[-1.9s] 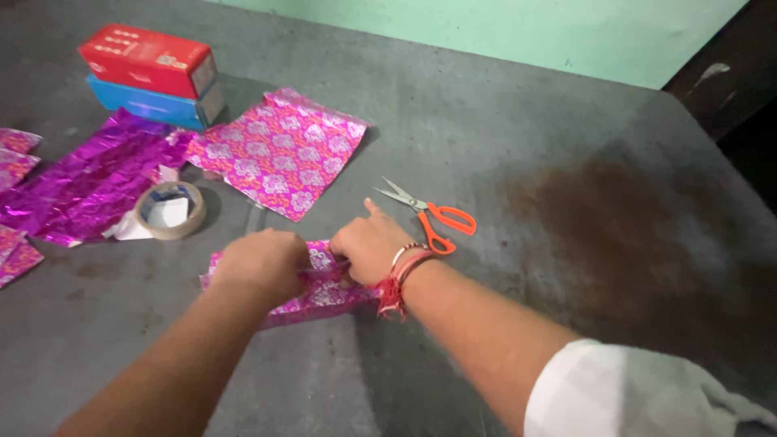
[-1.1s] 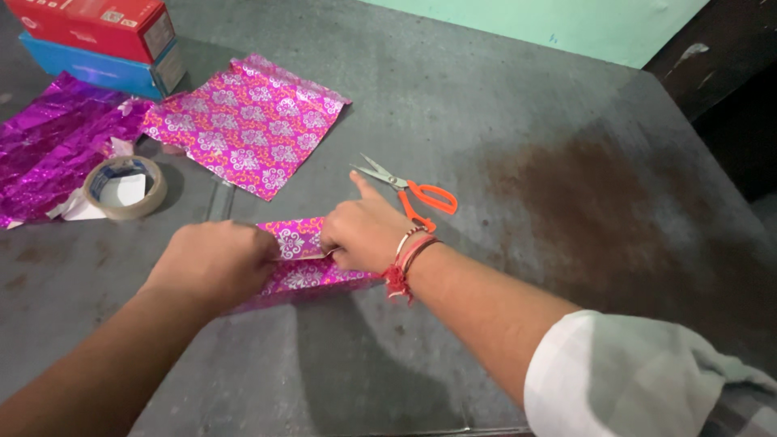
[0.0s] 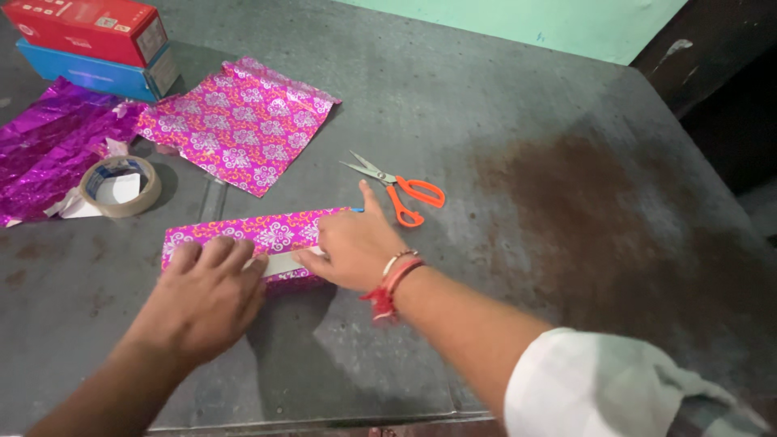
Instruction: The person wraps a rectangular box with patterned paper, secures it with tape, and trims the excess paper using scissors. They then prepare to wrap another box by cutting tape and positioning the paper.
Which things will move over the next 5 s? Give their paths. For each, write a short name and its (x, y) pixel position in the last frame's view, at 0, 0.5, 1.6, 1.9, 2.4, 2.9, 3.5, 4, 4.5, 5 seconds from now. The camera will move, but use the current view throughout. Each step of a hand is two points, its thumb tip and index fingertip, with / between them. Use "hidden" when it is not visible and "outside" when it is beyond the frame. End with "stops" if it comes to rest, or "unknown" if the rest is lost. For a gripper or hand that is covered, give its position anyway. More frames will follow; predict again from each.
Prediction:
left hand: (254, 294)/(257, 259) (232, 299)/(246, 255) (258, 329)/(275, 255) (255, 338)/(274, 252) (247, 327)/(266, 247) (256, 316)/(257, 264) (272, 309)/(259, 249) (294, 278)/(267, 234) (280, 296)/(273, 268) (261, 301)/(296, 246)
right hand: (299, 257)/(336, 252) (299, 257)/(308, 243) (303, 261)/(297, 250) (294, 274)/(277, 258) (329, 279)/(328, 238) (223, 288)/(251, 223) (351, 248)/(335, 212) (351, 246)/(344, 247) (354, 252)/(356, 255) (359, 263)/(357, 259)

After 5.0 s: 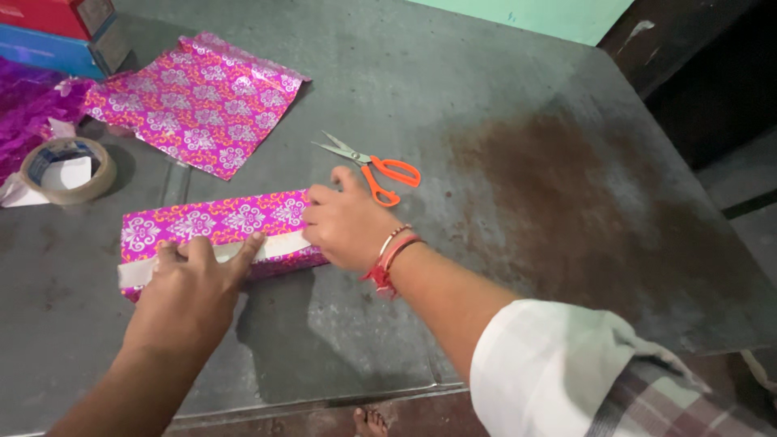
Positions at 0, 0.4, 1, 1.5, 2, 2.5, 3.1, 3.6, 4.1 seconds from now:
pink patterned wrapping paper with white backing: (228, 238) (224, 237) (230, 240) (238, 247) (233, 239) (215, 248) (214, 247) (229, 241) (233, 240)
left hand: (219, 285)/(254, 228) (234, 284)/(231, 251) (187, 303)/(192, 256) (176, 327)/(99, 263) (262, 319)/(258, 240) (304, 321)/(265, 242) (283, 317)/(250, 243) (254, 311)/(233, 238) (122, 362)/(77, 298)
right hand: (320, 242)/(318, 238) (249, 272)/(243, 232) (265, 287)/(264, 240) (265, 299)/(268, 243) (303, 292)/(282, 239) (231, 255)/(240, 204) (284, 223)/(284, 206) (265, 257)/(260, 238) (261, 276)/(261, 240)

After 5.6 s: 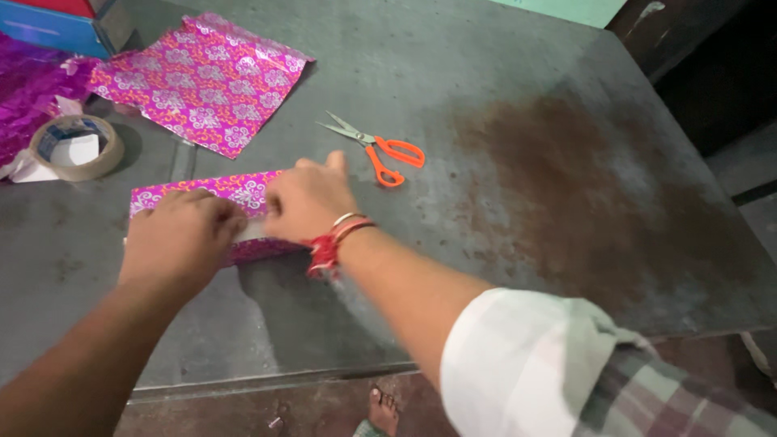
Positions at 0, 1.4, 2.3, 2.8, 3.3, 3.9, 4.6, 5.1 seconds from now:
white Vivo phone box: hidden hidden (261, 225) (278, 229) (302, 195) (311, 168) (322, 216) (322, 216)
pink patterned wrapping paper with white backing: (243, 212) (230, 225) (229, 231) (241, 206) (317, 203) (338, 193) (337, 200) (337, 200)
orange-handled scissors: (369, 141) (369, 141) (369, 141) (369, 141) (369, 141) (369, 141) (416, 167) (365, 131)
left hand: (239, 224)/(232, 223) (182, 265)/(165, 258) (281, 241)/(245, 252) (236, 237)/(208, 248) (256, 211)/(230, 228) (295, 210)/(254, 186) (378, 203)/(366, 191) (287, 93)/(306, 111)
right hand: (275, 221)/(281, 220) (250, 236)/(259, 231) (265, 217)/(260, 179) (268, 223)/(267, 181) (313, 163)/(310, 135) (387, 168)/(403, 148) (406, 202)/(417, 196) (382, 177)/(372, 155)

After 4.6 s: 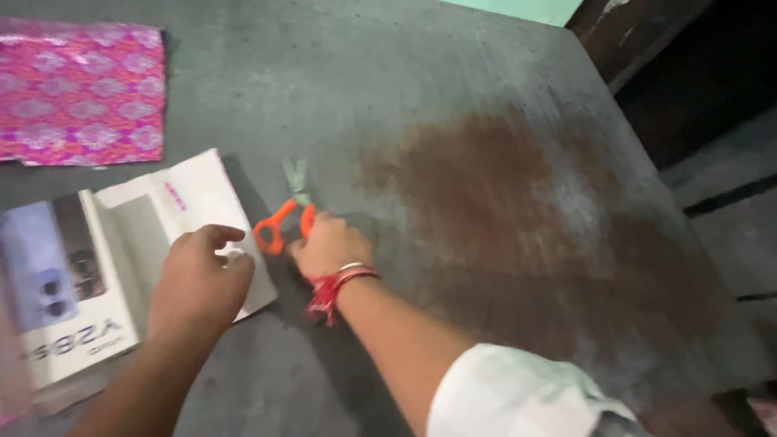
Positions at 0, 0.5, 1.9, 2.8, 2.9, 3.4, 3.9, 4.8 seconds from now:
white Vivo phone box: (63, 289) (63, 289) (78, 279) outside stops
pink patterned wrapping paper with white backing: (140, 249) (140, 249) (161, 264) (121, 257) (111, 259) (121, 270) (66, 292) (54, 278)
orange-handled scissors: (295, 206) (96, 198) (109, 357) (43, 266) (35, 259) (124, 283) outside outside
left hand: (238, 256)/(232, 237) outside/(82, 154) (92, 285)/(93, 252) (68, 312)/(64, 275) (34, 302)/(63, 278) (50, 298)/(62, 297) outside outside
right hand: (300, 242)/(320, 233) (194, 241)/(182, 210) (74, 418)/(194, 363) (36, 327)/(138, 282) (14, 321)/(126, 282) (89, 318)/(172, 303) outside outside

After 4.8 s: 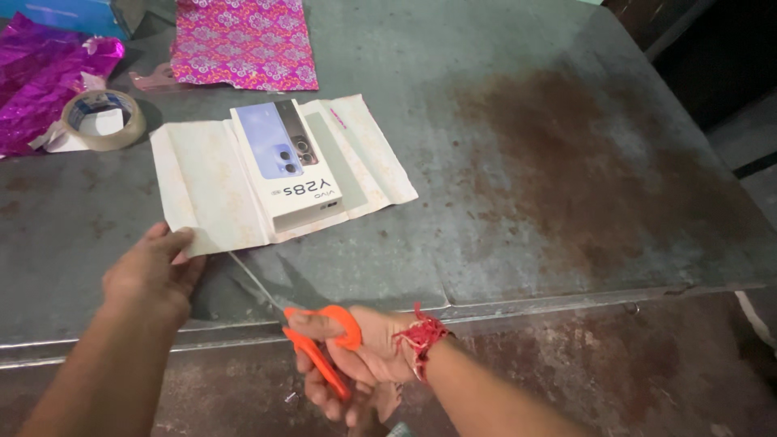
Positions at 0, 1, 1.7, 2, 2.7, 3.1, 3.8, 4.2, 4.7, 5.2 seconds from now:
orange-handled scissors: (285, 312) (241, 298) (233, 288) (237, 289) (244, 283) (240, 291) (235, 287) (232, 282) (232, 282) (239, 284)
left hand: (186, 234)/(172, 224) (195, 224)/(184, 228) (202, 244)/(205, 248) (203, 236)/(200, 243) (205, 247)/(210, 254) (201, 248)/(207, 254) (202, 254)/(202, 266) (202, 250)/(206, 259) (205, 249)/(207, 255) (211, 251)/(214, 264)
right hand: (295, 313)/(309, 367) (229, 319)/(232, 349) (208, 313)/(225, 362) (216, 313)/(230, 347) (225, 304)/(234, 340) (219, 317)/(239, 357) (208, 315)/(230, 351) (204, 301)/(228, 354) (204, 299)/(226, 353) (210, 299)/(234, 352)

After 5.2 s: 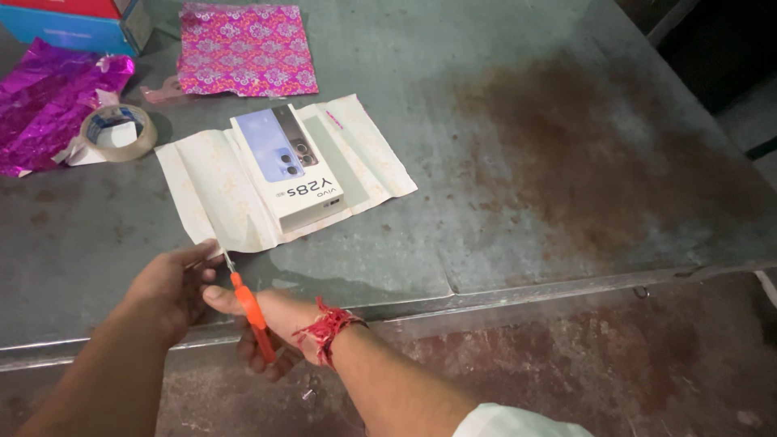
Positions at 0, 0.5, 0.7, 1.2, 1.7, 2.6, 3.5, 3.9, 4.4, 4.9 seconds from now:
orange-handled scissors: (236, 276) (236, 271) (236, 271) (238, 269) (234, 270) (235, 264) (228, 266) (228, 263) (228, 258) (230, 256)
right hand: (207, 291)/(235, 341) (210, 287)/(240, 329) (210, 288)/(242, 325) (213, 285)/(246, 327) (205, 287)/(220, 305) (212, 277)/(235, 315) (203, 285)/(230, 318) (204, 284)/(222, 286) (203, 279)/(221, 298) (204, 279)/(228, 305)

